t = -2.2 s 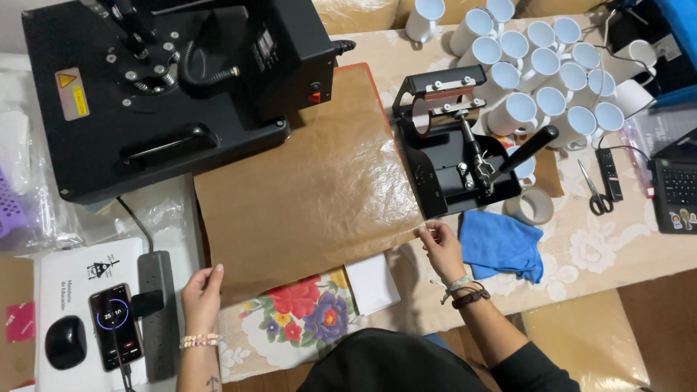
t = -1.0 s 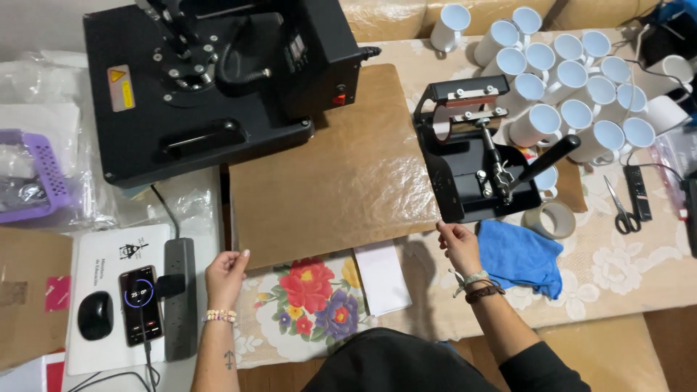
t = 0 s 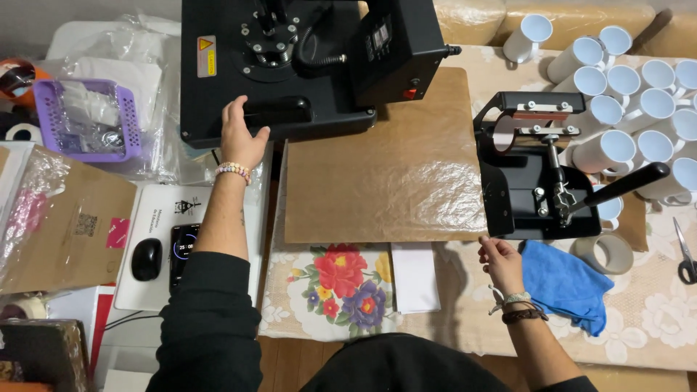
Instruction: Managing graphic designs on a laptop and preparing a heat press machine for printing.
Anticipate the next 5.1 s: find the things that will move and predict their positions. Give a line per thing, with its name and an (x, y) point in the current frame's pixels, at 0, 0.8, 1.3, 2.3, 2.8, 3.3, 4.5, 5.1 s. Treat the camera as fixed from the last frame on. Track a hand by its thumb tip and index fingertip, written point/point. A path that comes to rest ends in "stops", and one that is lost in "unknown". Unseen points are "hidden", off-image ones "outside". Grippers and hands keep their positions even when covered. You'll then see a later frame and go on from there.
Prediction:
black swing-away heat press: (278, 65) (316, 117) (362, 142) (383, 146) (388, 148) (380, 149) stops
left hand: (266, 131)/(245, 98) (376, 200)/(365, 163) (285, 124)/(279, 110) (300, 134)/(278, 97) (295, 136)/(276, 97) (294, 138)/(276, 101) (300, 142)/(281, 107) (294, 141)/(279, 106)
right hand: (482, 237)/(480, 244) (433, 201)/(445, 180) (438, 163)/(469, 119) unknown

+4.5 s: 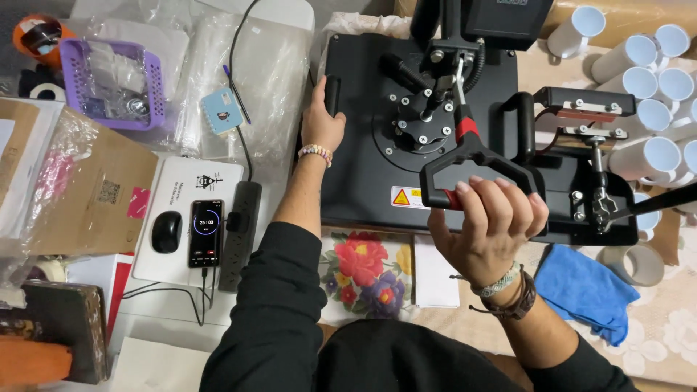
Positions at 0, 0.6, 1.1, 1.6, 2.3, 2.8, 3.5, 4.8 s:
black swing-away heat press: (419, 131) (414, 136) (418, 139) (429, 135) (393, 129) (386, 153) (386, 153) hidden
left hand: (338, 117)/(322, 80) (333, 116)/(320, 78) (335, 113)/(321, 77) (339, 116)/(325, 78) (335, 105)/(321, 76) (463, 303)/(460, 283) (560, 326)/(554, 295) (644, 326)/(656, 308)
right hand: (436, 200)/(460, 183) (519, 50)/(518, 31) (493, 43)/(502, 41) (497, 37)/(503, 41) (594, 278)/(589, 279) outside outside outside

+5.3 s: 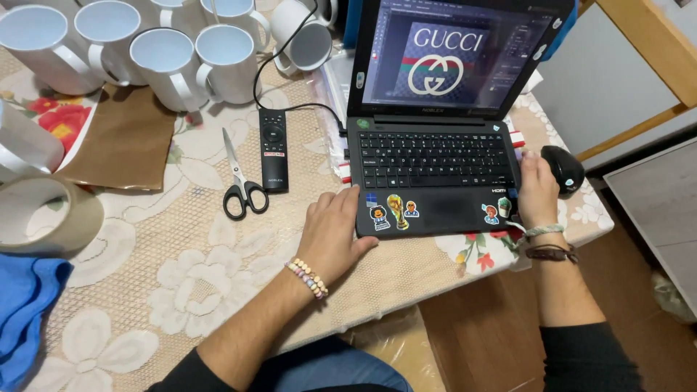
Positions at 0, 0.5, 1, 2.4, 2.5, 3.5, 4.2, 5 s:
left hand: (375, 245)/(356, 190) (372, 241)/(344, 178) outside/(452, 373) (312, 195)/(309, 200) stops
right hand: (529, 151)/(521, 154) (547, 163)/(544, 158) (547, 168)/(566, 154) (546, 167)/(561, 150) (545, 166)/(561, 150) (551, 166)/(565, 150) (548, 166)/(564, 150) (545, 169)/(558, 152)

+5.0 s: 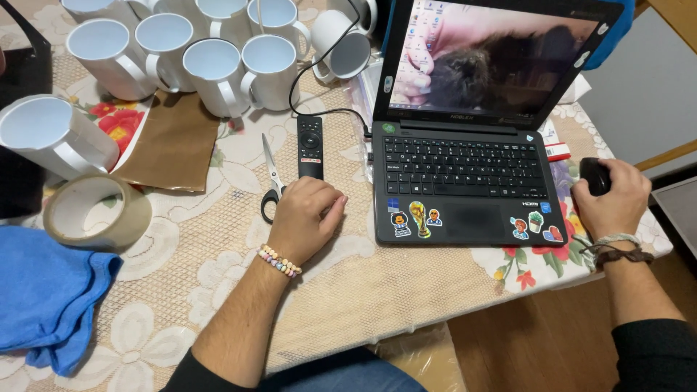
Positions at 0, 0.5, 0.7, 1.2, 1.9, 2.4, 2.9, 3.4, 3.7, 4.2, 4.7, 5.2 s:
left hand: (343, 198)/(339, 205) (344, 198)/(340, 205) (344, 198)/(340, 204) (344, 198)/(340, 205) (344, 198)/(340, 204) (361, 205)/(354, 204) (402, 255)/(372, 177) (393, 251)/(366, 173) (392, 252)/(367, 174) (393, 251)/(368, 174) stops

